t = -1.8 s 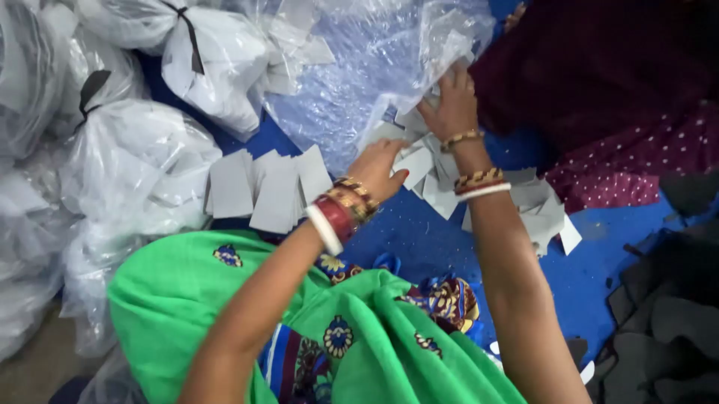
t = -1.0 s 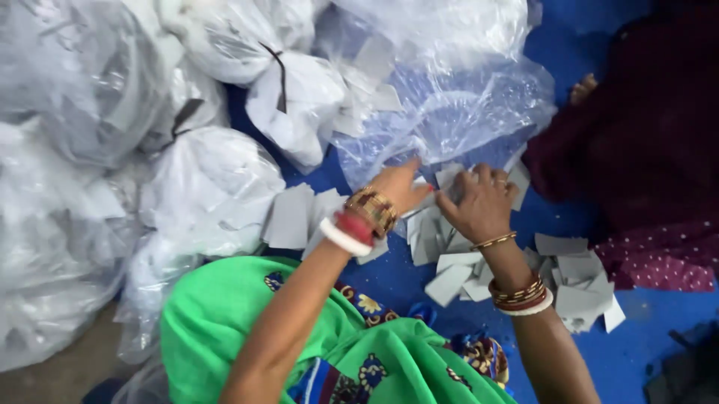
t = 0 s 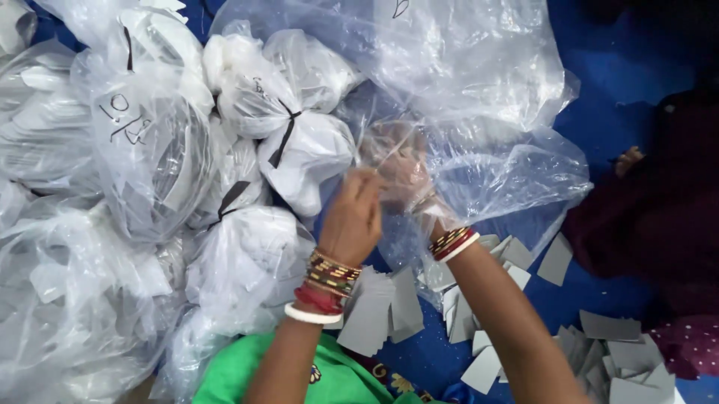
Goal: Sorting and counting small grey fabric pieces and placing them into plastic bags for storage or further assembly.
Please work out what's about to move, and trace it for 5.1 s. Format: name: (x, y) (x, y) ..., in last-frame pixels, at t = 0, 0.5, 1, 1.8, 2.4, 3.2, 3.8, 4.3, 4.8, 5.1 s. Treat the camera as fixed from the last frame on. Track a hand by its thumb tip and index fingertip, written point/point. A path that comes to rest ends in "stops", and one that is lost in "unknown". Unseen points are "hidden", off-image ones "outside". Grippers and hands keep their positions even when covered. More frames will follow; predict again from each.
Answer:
clear plastic bag: (472, 174) (472, 345) stops
small tapered grey fabric piece: (678, 403) (678, 403) (678, 403) (678, 403) (678, 403) (679, 382) (683, 391) outside stops
grey fabric piece: hidden hidden hidden hidden hidden (439, 357) (439, 357) (439, 357) (448, 366) outside
left hand: (370, 199)/(365, 173) (377, 207)/(365, 174) (473, 294)/(485, 258) outside/(455, 403) (448, 390)/(465, 378) (437, 387)/(446, 381) (436, 390)/(431, 374) outside (430, 359)/(420, 359) (438, 359)/(432, 356)
right hand: (362, 193)/(360, 143) (458, 277)/(455, 239) (531, 252)/(555, 236) (458, 356)/(505, 341) (483, 347)/(519, 322) (643, 377)/(676, 381) (640, 375)/(669, 378) outside (450, 373)/(446, 363) outside

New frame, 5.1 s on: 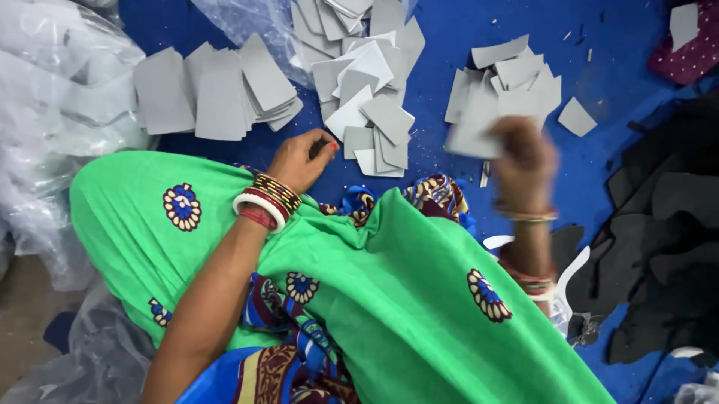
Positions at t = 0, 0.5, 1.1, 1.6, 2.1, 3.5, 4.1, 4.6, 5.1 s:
stack of grey fabric pieces: hidden (378, 113) (345, 146) (324, 123) (325, 137) (334, 143) (324, 138) stops
grey fabric piece: (476, 126) (523, 108) (523, 108) hidden hidden hidden hidden hidden hidden
grey fabric piece: hidden hidden (394, 134) (394, 134) (410, 151) (520, 94) (520, 94) hidden hidden
grey fabric piece: hidden hidden hidden hidden (386, 145) (346, 136) (457, 116) (506, 101) hidden
grey fabric piece: hidden hidden hidden hidden hidden hidden (381, 158) (370, 162) (520, 87)
left hand: (334, 146)/(332, 148) (332, 150)/(335, 146) (334, 136)/(356, 119) (318, 119)/(320, 105) (310, 113)/(340, 107) (307, 108)/(350, 110) (314, 112)/(341, 120) stops
right hand: (499, 154)/(496, 130) (375, 133)/(393, 103) (349, 147)/(360, 127) (494, 103)/(526, 87) (420, 143)/(428, 133) (362, 151)/(367, 129) (475, 128)/(476, 119) (384, 176)/(377, 151) (510, 101)/(532, 80)

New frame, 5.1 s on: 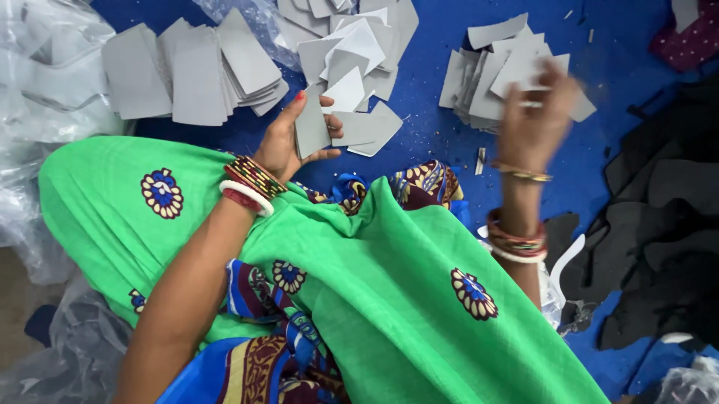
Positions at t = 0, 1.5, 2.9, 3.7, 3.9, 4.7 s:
stack of grey fabric pieces: (312, 121) (292, 116) (307, 118) stops
grey fabric piece: (346, 90) (347, 91) (378, 99) hidden hidden hidden
left hand: (298, 95)/(330, 103) (284, 92)/(308, 103) (284, 89)/(324, 94) (293, 96)/(321, 102) (297, 95)/(323, 101) (300, 98)/(325, 104)
right hand: (510, 85)/(534, 63) (332, 124)/(325, 94) (399, 109)/(403, 96) (392, 98)/(395, 89) (552, 90)/(555, 84) (411, 81)/(412, 73)

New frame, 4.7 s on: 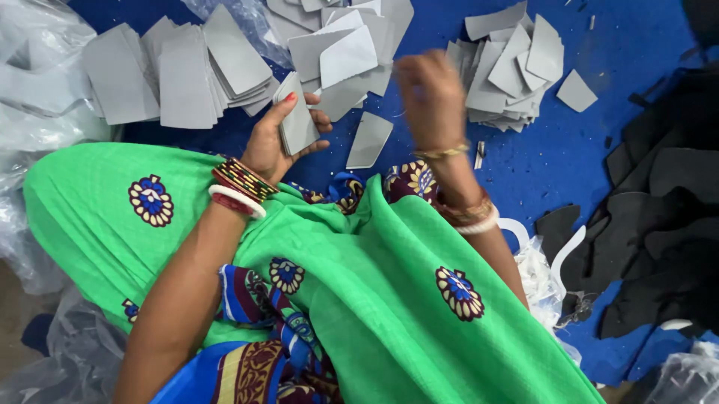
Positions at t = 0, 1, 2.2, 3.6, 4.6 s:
grey fabric piece: hidden hidden (322, 52) (337, 97) (327, 93)
left hand: (289, 97)/(315, 101) (291, 99)/(319, 102) (272, 93)/(307, 102) (304, 119)/(294, 84) (304, 120)/(307, 105)
right hand: (404, 76)/(404, 68) (499, 62)/(504, 52) (345, 74)/(342, 58) (363, 103)/(369, 80) (339, 103)/(339, 98)

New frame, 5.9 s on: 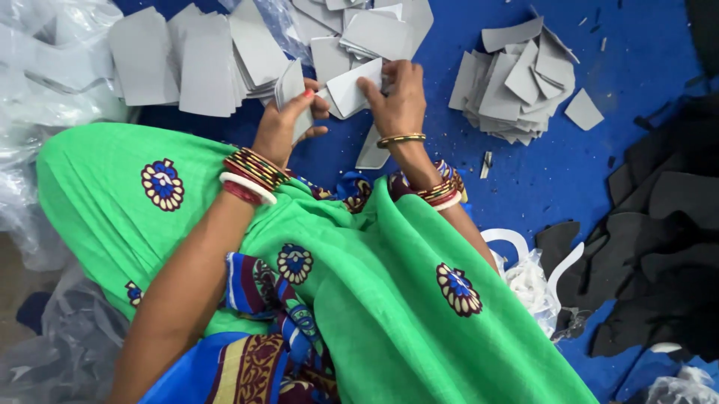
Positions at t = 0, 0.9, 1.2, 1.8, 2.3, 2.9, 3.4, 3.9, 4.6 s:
stack of grey fabric pieces: (293, 99) (314, 106) (305, 107) (311, 105) (314, 104) (320, 105) (314, 106) (325, 117) (322, 110)
grey fabric piece: (373, 151) (373, 151) (373, 151) (373, 151) (373, 151) (373, 151) (391, 123) (347, 114) hidden
grey fabric piece: (355, 88) (345, 97) (349, 95) (451, 78) hidden hidden hidden hidden hidden
grey fabric piece: hidden hidden hidden (376, 93) (373, 91) (533, 85) (527, 98) stops
left hand: (308, 94)/(315, 88) (311, 88)/(332, 81) (303, 84)/(323, 91) (278, 72)/(327, 91) (292, 76)/(331, 82) (307, 79)/(339, 85) (302, 80)/(333, 87) (308, 80)/(352, 88) (312, 89)/(341, 96)
right hand: (364, 79)/(388, 71) (350, 78)/(348, 64) (365, 120)/(359, 80) (465, 97)/(470, 82) (376, 104)/(385, 82) (522, 106)/(543, 87) (406, 136)/(413, 130) (359, 125)/(366, 112) (388, 127)/(399, 108)

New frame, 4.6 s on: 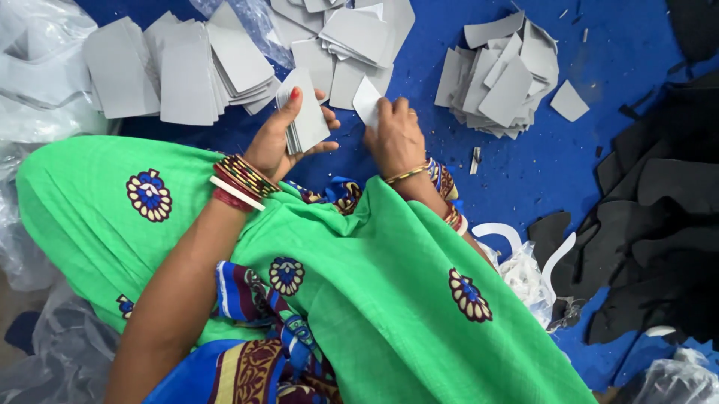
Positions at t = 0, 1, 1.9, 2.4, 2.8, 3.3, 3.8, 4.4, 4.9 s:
stack of grey fabric pieces: (302, 111) (293, 116) (266, 85) (298, 114) (299, 109) (293, 112) (299, 112) (303, 110) (298, 113)
grey fabric piece: hidden hidden hidden (356, 103) (356, 92) (503, 78) stops
grey fabric piece: hidden hidden hidden hidden hidden (358, 107) (357, 103) (310, 104) hidden
grey fabric piece: hidden hidden hidden hidden hidden (374, 69) (374, 69) (368, 67) (365, 93)
left hand: (291, 91)/(321, 96) (273, 99)/(299, 89) (272, 91)/(299, 102) (301, 110)/(312, 97) (311, 110)/(316, 97) (302, 104)/(311, 94) (307, 109)/(316, 99) (301, 105)/(320, 102) (295, 103)/(311, 91)
right hand: (372, 126)/(381, 106) (361, 50)/(371, 21) (366, 82)/(373, 69) (368, 107)/(373, 95) (361, 114)/(370, 102) (492, 87)/(524, 74) (364, 116)/(382, 102) (364, 83)/(371, 63) (374, 106)/(381, 102)

